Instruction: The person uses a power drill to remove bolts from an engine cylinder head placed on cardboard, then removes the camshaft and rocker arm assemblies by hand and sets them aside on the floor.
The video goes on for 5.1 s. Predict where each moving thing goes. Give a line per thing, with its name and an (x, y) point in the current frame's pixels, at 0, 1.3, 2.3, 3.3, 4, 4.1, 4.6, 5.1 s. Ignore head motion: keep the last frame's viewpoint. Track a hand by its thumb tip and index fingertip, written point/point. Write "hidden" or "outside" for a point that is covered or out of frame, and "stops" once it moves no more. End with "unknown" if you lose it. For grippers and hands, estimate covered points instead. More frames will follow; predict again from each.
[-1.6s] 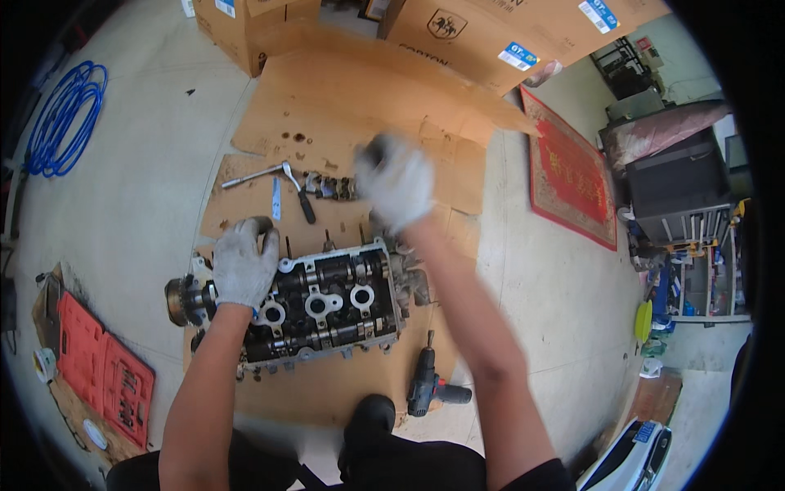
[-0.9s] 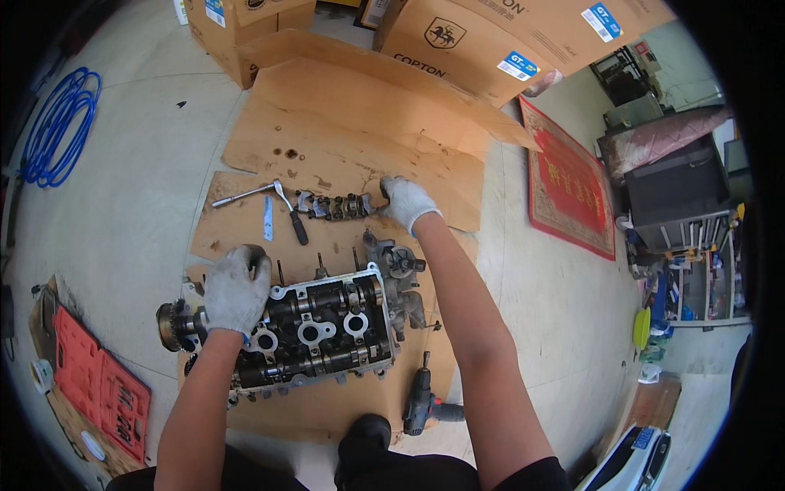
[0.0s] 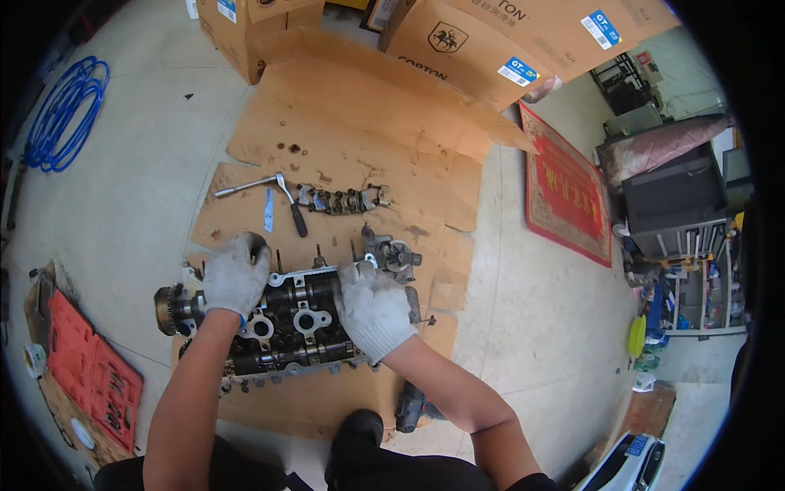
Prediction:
metal camshaft bearing cap: hidden (345, 283) (360, 238) (404, 198) stops
camshaft with large phaser gear: (273, 298) (273, 298) (273, 298) (273, 298) (258, 295) (257, 298) (186, 353) (208, 469)
left hand: (264, 251)/(255, 248) (334, 281)/(337, 265) (336, 297)/(328, 241) (193, 275)/(200, 235) (164, 280)/(185, 291) (155, 278)/(179, 290) unknown
right hand: (340, 292)/(350, 279) (342, 291)/(349, 275) (340, 248)/(357, 250) (389, 272)/(392, 252) (363, 297)/(364, 269) (358, 305)/(358, 274) (371, 346)/(395, 278) (342, 440)/(343, 389)

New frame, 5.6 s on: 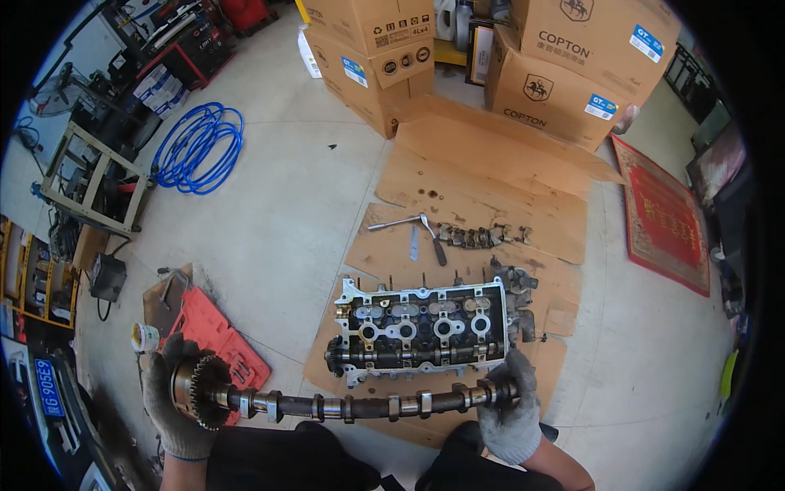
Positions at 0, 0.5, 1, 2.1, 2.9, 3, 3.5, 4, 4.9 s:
camshaft with large phaser gear: (347, 406) (334, 412) (333, 429) (391, 380) (470, 201) (469, 198) (475, 192) (479, 187) (479, 187)
left hand: (148, 354)/(178, 338) (145, 367)/(162, 345) (130, 391)/(152, 396) (236, 337)/(243, 318) (391, 155)/(399, 168) (389, 158)/(400, 169) (407, 175)/(399, 172) (276, 303)/(275, 303) (309, 330)/(317, 348)
right hand: (486, 399)/(511, 352) (465, 397)/(514, 357) (473, 403)/(498, 379) (480, 390)/(489, 358) (526, 226)/(524, 216) (525, 218)/(524, 210) (523, 214)/(529, 206) (541, 268)/(546, 256) (481, 361)/(483, 337)

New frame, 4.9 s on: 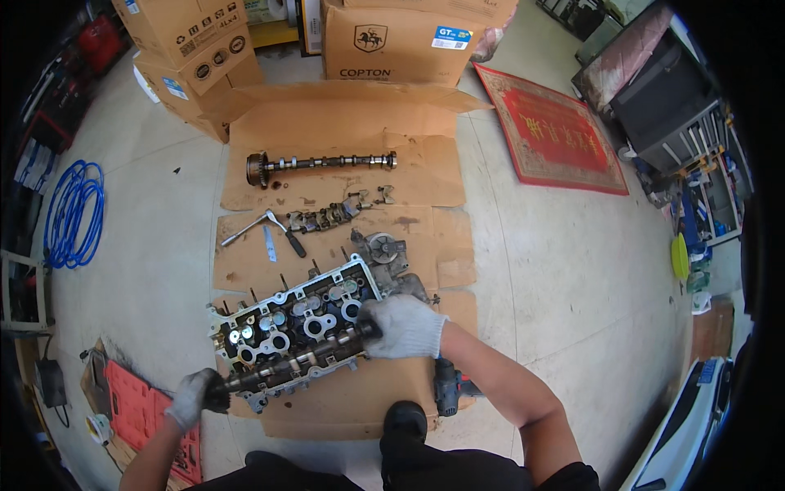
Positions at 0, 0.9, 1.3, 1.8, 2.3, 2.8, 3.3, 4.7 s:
camshaft with thin sprocket: (294, 366) (327, 181) (337, 181) (339, 174) stops
left hand: (205, 368)/(221, 382) (257, 176)/(253, 200) (276, 170)/(272, 192) (198, 287)/(199, 281) outside/(223, 468) (230, 477)/(212, 450) (243, 481)/(229, 467) outside
right hand: (370, 347)/(366, 320) (393, 170)/(394, 169) (401, 181)/(406, 173) (444, 212)/(452, 198) (343, 437)/(327, 425) (325, 475)/(306, 461) (319, 463)/(300, 442) (374, 433)/(363, 417)

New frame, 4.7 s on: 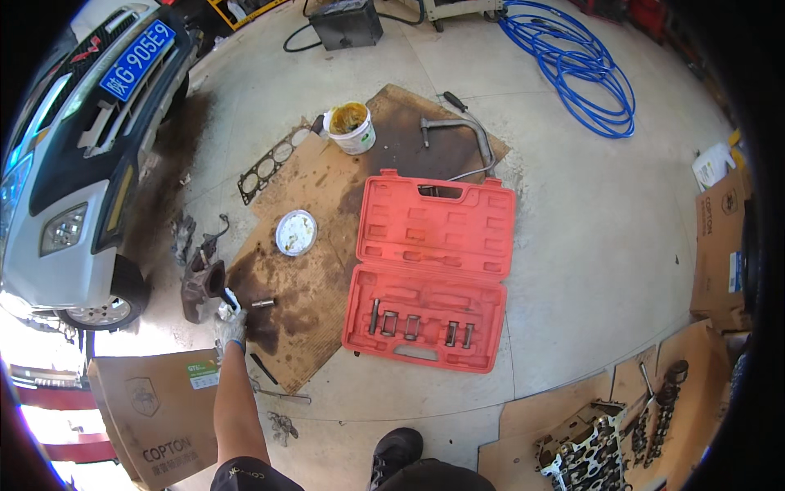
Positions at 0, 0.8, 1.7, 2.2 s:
stained white rag: (229, 304) (570, 467) outside (615, 485)
left hand: (242, 314)/(218, 312) (447, 396)/(458, 402) outside outside
right hand: outside outside/(562, 490) outside (578, 469)/(593, 455)

